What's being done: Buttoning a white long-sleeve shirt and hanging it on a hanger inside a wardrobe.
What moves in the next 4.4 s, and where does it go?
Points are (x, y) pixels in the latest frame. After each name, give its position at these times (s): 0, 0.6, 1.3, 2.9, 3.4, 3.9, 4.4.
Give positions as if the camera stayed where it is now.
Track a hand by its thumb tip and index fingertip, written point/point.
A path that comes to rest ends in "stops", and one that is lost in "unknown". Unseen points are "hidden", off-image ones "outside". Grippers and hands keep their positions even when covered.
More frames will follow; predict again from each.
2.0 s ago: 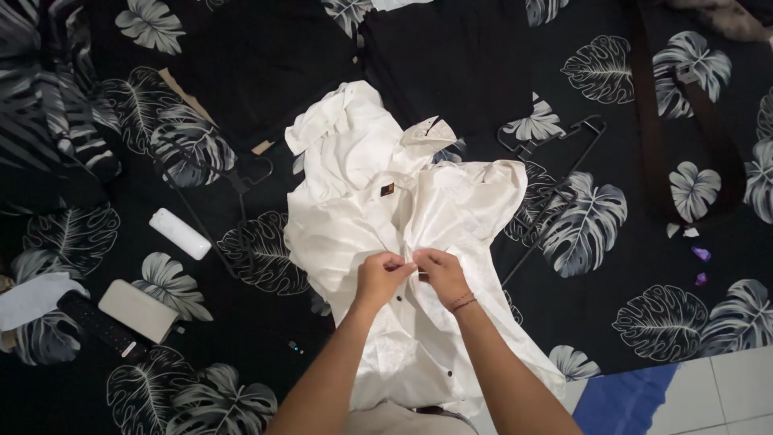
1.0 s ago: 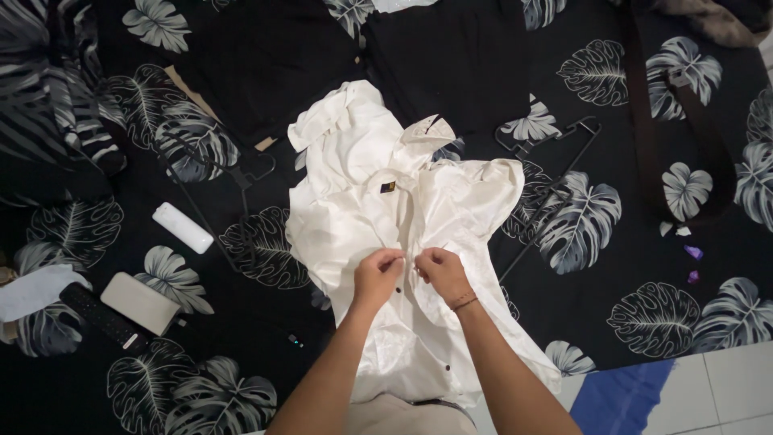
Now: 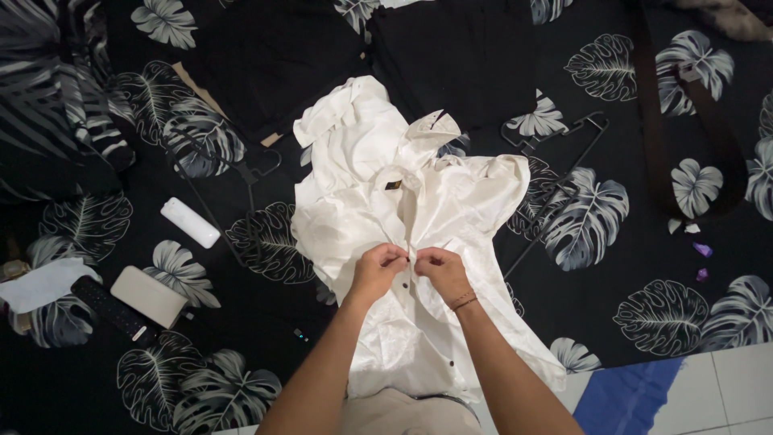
white long-sleeve button shirt: (413, 284) (409, 285) (405, 278) (416, 276) (408, 255) (418, 263) (421, 279)
left hand: (404, 261)/(405, 255) (400, 254)/(398, 249) (401, 269)/(398, 264) (381, 321)/(345, 320) (346, 336)/(339, 336) (361, 352)/(366, 348) (331, 239)/(313, 240)
right hand: (420, 261)/(415, 258) (407, 263)/(412, 257) (412, 274)/(405, 276) (481, 364)/(494, 352) (477, 338)/(488, 312) (490, 358)/(481, 338) (493, 228)/(494, 227)

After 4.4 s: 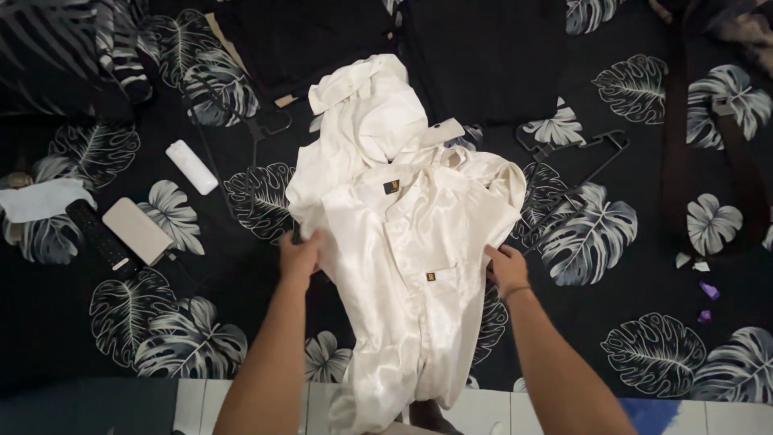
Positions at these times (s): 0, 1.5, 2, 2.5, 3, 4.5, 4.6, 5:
white long-sleeve button shirt: (405, 288) (378, 272) (361, 276) (362, 267) (364, 269) (360, 289) (356, 293) (352, 300)
black plastic hanger: hidden (524, 306) (524, 306) (524, 306) (524, 306) (577, 372) (563, 367) (461, 245)
left hand: (319, 233)/(303, 232) (358, 216)/(364, 214) (324, 233)/(324, 229) (348, 221)/(347, 221) (352, 216)/(352, 223) (270, 179)/(265, 181) (273, 178)/(267, 182) (296, 189)/(292, 199)
right hand: (487, 248)/(490, 247) (455, 277)/(461, 267) (340, 231)/(350, 226) (362, 224)/(361, 222) (363, 225)/(366, 218) (618, 344)/(617, 340) (643, 324)/(642, 321) (492, 264)/(493, 250)

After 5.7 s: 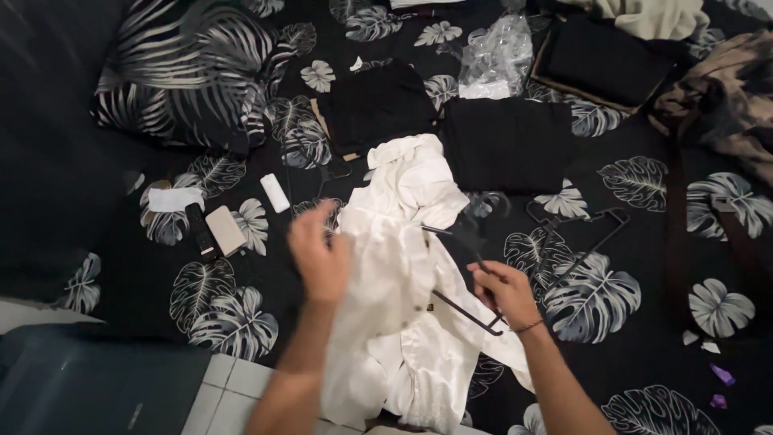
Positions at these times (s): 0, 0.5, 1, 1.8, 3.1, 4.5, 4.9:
white long-sleeve button shirt: (399, 320) (407, 297) (404, 305) (408, 298) (408, 325) (423, 269) (415, 277)
black plastic hanger: (459, 266) (514, 259) (439, 229) (411, 213) (416, 253) (428, 141) (427, 169)
left hand: (342, 232)/(335, 207) (322, 196)/(323, 198) (404, 208)/(405, 195) (383, 200)/(380, 200) (382, 245)/(392, 221) unknown
right hand: (479, 274)/(471, 271) (528, 273)/(519, 268) (466, 228)/(465, 215) (471, 242)/(469, 240) (510, 306)/(506, 289) (514, 402)/(521, 380) (487, 393)/(499, 385)

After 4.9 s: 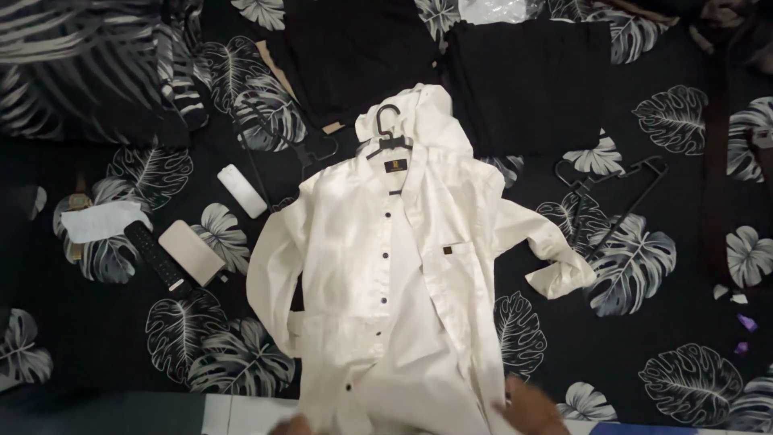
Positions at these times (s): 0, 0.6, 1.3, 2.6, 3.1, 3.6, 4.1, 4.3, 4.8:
left hand: (319, 379)/(312, 382) (391, 223)/(389, 220) (404, 224)/(403, 222) (398, 230)/(399, 223) (399, 231)/(398, 225) (401, 229)/(397, 225) (398, 229)/(390, 221) (397, 231)/(386, 221) (395, 224)/(386, 217)
right hand: (494, 394)/(504, 379) (406, 218)/(412, 212) (416, 229)/(413, 226) (414, 231)/(410, 234) (415, 234)/(408, 234) (402, 237)/(407, 235) (403, 238)/(406, 235) stops

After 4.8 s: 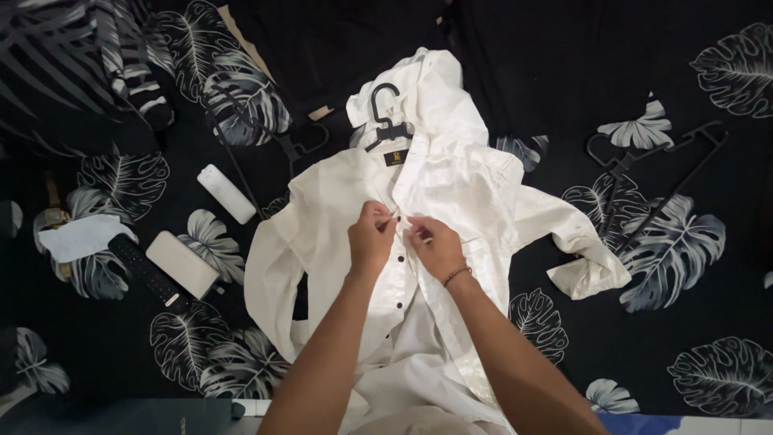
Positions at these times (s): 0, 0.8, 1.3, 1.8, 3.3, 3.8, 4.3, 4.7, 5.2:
left hand: (394, 219)/(383, 212) (415, 265)/(408, 262) (413, 269)/(408, 263) (398, 267)/(397, 258) (408, 264)/(402, 266) (401, 267)/(397, 267) (392, 308)/(389, 302) (380, 323)/(373, 318) (401, 314)/(399, 312)
right hand: (410, 236)/(411, 226) (422, 267)/(423, 263) (424, 267)/(424, 264) (416, 260)/(420, 256) (409, 274)/(413, 271) (412, 272)/(410, 270) (438, 285)/(438, 280) (432, 311)/(437, 303) (425, 307)/(429, 297)

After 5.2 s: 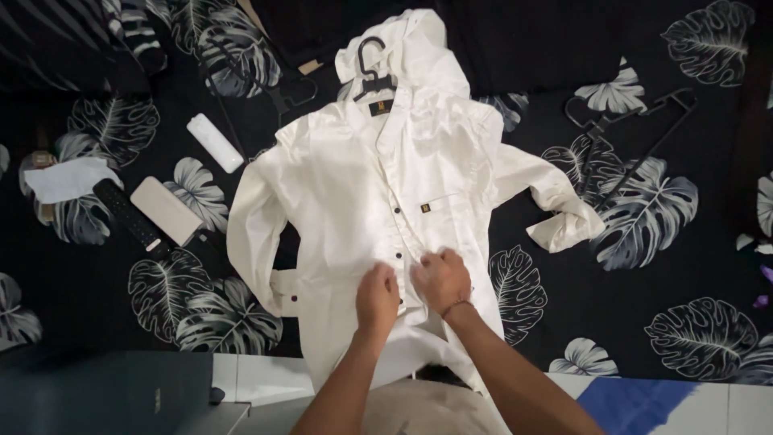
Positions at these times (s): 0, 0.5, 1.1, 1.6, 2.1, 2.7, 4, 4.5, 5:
left hand: (393, 275)/(391, 272) (399, 251)/(396, 252) (405, 254)/(407, 250) (405, 256)/(408, 252) (409, 255)/(403, 255) (393, 259)/(390, 252) (408, 298)/(404, 290) (414, 293)/(413, 286) (414, 293)/(415, 289)
right hand: (417, 268)/(421, 260) (418, 253)/(421, 252) (419, 257)/(417, 256) (419, 262)/(415, 258) (411, 264)/(415, 260) (413, 265)/(411, 266) (418, 292)/(417, 294) (427, 289)/(422, 289) (420, 300)/(423, 294)

